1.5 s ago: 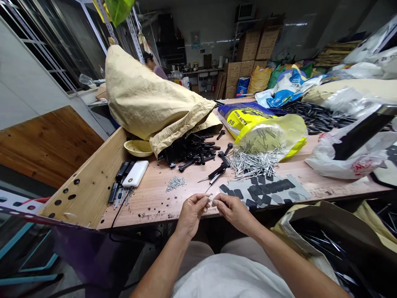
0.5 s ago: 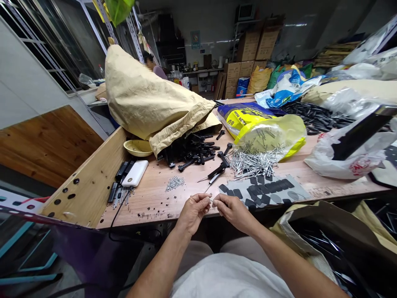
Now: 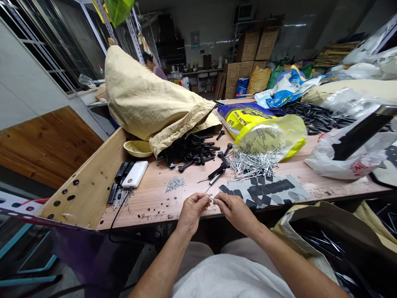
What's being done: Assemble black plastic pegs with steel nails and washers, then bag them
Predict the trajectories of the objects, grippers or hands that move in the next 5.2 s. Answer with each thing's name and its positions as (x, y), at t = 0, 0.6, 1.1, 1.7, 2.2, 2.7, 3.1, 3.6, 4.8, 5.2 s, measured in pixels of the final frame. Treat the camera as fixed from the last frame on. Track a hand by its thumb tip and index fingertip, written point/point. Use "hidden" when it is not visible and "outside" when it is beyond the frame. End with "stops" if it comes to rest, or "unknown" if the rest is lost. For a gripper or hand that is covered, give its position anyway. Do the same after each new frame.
black plastic peg with nail: (215, 173) (215, 173) (215, 173) (215, 173) (215, 173) (215, 173) (212, 176) (205, 170) (206, 196) (205, 198)
left hand: (210, 197)/(210, 198) (214, 198)/(213, 198) (217, 196)/(217, 198) (204, 196)/(200, 189) (182, 196)/(182, 190) (181, 189)/(183, 187) (182, 186)/(184, 189) (193, 183)/(190, 182) (202, 193)/(201, 194) (201, 190)/(200, 186)
right hand: (215, 201)/(214, 206) (217, 203)/(217, 209) (218, 202)/(217, 209) (265, 194)/(265, 196) (248, 208)/(250, 213) (270, 204)/(271, 203) (208, 182)/(205, 180) (201, 172)/(199, 173) (206, 197)/(204, 203) (206, 197)/(208, 204)

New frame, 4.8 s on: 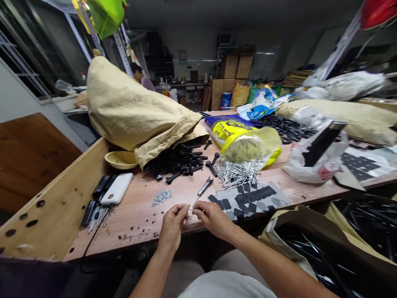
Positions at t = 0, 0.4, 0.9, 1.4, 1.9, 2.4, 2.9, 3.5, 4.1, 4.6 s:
black plastic peg with nail: (195, 210) (194, 212) (237, 201) (218, 217) (257, 220) hidden hidden hidden hidden hidden
black plastic peg with nail: (204, 187) (204, 187) (204, 187) (204, 187) (204, 187) (204, 187) (200, 199) (195, 211) (198, 218) (201, 216)
left hand: (191, 207)/(190, 208) (190, 204)/(189, 199) (187, 203)/(184, 196) (182, 208)/(178, 201) (167, 211)/(168, 205) (173, 200)/(174, 201) (176, 201)/(174, 205) (188, 208)/(184, 210) (194, 215)/(192, 214) (196, 213)/(192, 201)
right hand: (195, 211)/(193, 217) (195, 211)/(198, 218) (236, 198)/(235, 200) (217, 220)/(218, 223) (260, 224)/(261, 228) (239, 208)/(238, 208) (196, 194)/(195, 197) (196, 213)/(194, 214) (197, 216)/(199, 225) (200, 215)/(203, 224)

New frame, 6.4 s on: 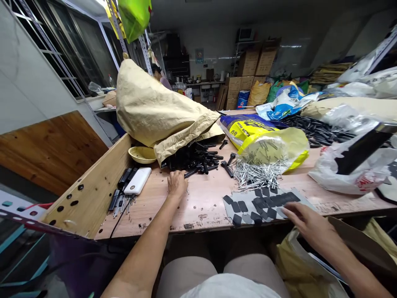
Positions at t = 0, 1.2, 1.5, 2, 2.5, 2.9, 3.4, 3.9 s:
bunch of black plastic pegs: hidden (202, 169) (205, 173) (208, 179) (215, 173) (217, 187) (215, 191) (215, 191)
left hand: (186, 179)/(187, 173) (197, 172)/(197, 163) (200, 173)/(200, 166) (199, 179)/(205, 171) (207, 181)/(207, 175) (221, 200)/(213, 180) (223, 204)/(219, 190) (225, 202)/(217, 184)
right hand: (283, 211)/(284, 210) (204, 169)/(208, 167) (206, 174)/(209, 172) (210, 189)/(212, 181) (213, 180)/(214, 176) (213, 195)/(219, 176) (210, 198)/(215, 182) (210, 201)/(215, 180)

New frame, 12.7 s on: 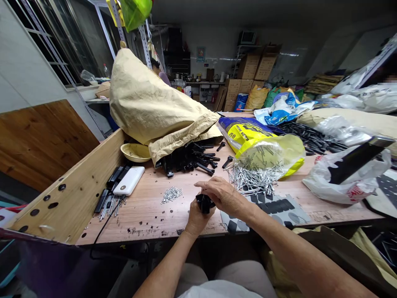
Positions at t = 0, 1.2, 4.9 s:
left hand: (214, 206)/(211, 201) (215, 206)/(211, 198) (218, 211)/(206, 194)
right hand: (206, 192)/(193, 186) (217, 186)/(214, 174) (251, 222)/(252, 195)

